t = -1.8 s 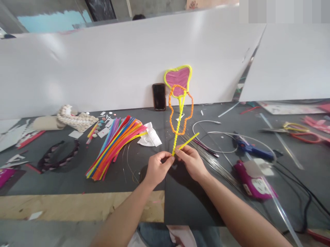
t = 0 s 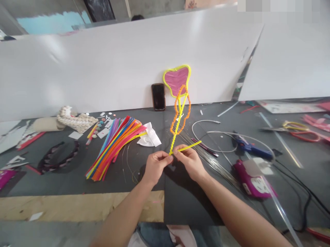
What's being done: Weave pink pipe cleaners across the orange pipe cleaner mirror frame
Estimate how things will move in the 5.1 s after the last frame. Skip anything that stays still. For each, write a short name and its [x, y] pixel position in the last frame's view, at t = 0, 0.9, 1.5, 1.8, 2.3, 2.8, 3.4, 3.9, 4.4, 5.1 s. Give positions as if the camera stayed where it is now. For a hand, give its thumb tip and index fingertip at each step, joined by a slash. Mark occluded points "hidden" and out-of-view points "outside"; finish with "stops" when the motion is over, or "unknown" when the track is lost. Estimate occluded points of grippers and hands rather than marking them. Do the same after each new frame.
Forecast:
orange pipe cleaner mirror frame with yellow stem: [178, 123] [171, 124] [184, 131] [185, 128] [178, 125] [177, 124] [176, 124] [179, 125] [182, 126] [180, 123]
left hand: [174, 156]/[172, 161] [175, 159]/[174, 167] [167, 149]/[172, 158] [175, 160]/[174, 159] [173, 156]/[171, 160] stops

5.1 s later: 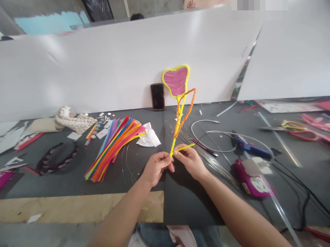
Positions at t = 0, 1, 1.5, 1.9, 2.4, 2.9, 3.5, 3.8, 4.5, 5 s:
orange pipe cleaner mirror frame with yellow stem: [179, 123] [185, 126] [182, 125] [178, 123] [178, 126] [179, 125] [179, 123] [178, 124] [175, 127] [178, 125]

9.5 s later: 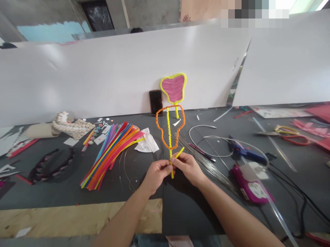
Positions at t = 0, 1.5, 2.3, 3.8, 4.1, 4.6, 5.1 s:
left hand: [176, 165]/[174, 172] [173, 164]/[167, 168] [173, 164]/[167, 168] [175, 166]/[174, 172] [175, 166]/[175, 173] [175, 166]/[172, 168] [174, 165]/[170, 168]
right hand: [171, 159]/[172, 162] [174, 154]/[174, 156] [172, 156]/[174, 159] [172, 158]/[174, 161] [172, 162]/[172, 164] [170, 161]/[172, 164] [174, 155]/[175, 160]

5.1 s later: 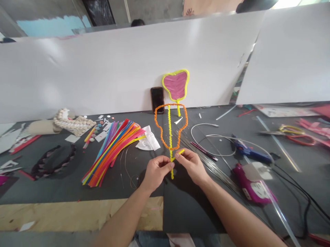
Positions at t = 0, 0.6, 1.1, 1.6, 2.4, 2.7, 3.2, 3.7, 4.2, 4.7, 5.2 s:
orange pipe cleaner mirror frame with yellow stem: [170, 135] [172, 133] [169, 133] [169, 133] [175, 129] [170, 131] [169, 133] [170, 133] [168, 133] [173, 134] [171, 132]
left hand: [175, 163]/[171, 166] [176, 164]/[172, 168] [176, 162]/[173, 168] [177, 163]/[175, 170] [175, 163]/[174, 163] [174, 161]/[172, 165] [174, 161]/[171, 167] [176, 164]/[174, 168] [176, 164]/[176, 173] [176, 166]/[178, 174] [175, 163]/[173, 165]
right hand: [175, 154]/[176, 158] [174, 155]/[175, 159] [175, 154]/[176, 159] [173, 156]/[175, 161] [174, 157]/[175, 160] [174, 157]/[174, 159] [176, 154]/[176, 157] [175, 155]/[175, 158] [174, 157]/[175, 160] [174, 161]/[175, 165] [173, 157]/[173, 160]

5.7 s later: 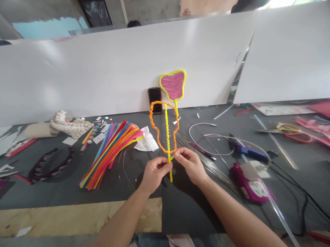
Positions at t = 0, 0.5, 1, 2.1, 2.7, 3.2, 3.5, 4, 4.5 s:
orange pipe cleaner mirror frame with yellow stem: [168, 135] [168, 136] [168, 135] [169, 137] [167, 136] [166, 136] [166, 137] [172, 135] [156, 138]
left hand: [174, 164]/[170, 168] [175, 165]/[174, 168] [174, 165]/[174, 172] [174, 164]/[171, 168] [173, 163]/[172, 169] [173, 163]/[173, 170] [175, 164]/[174, 174] [173, 163]/[174, 163] [173, 163]/[172, 165]
right hand: [175, 154]/[175, 157] [174, 155]/[174, 157] [173, 157]/[174, 159] [174, 155]/[173, 157] [173, 155]/[172, 158] [172, 157]/[172, 160] [172, 157]/[172, 164] [173, 155]/[173, 160] [170, 158]/[169, 162]

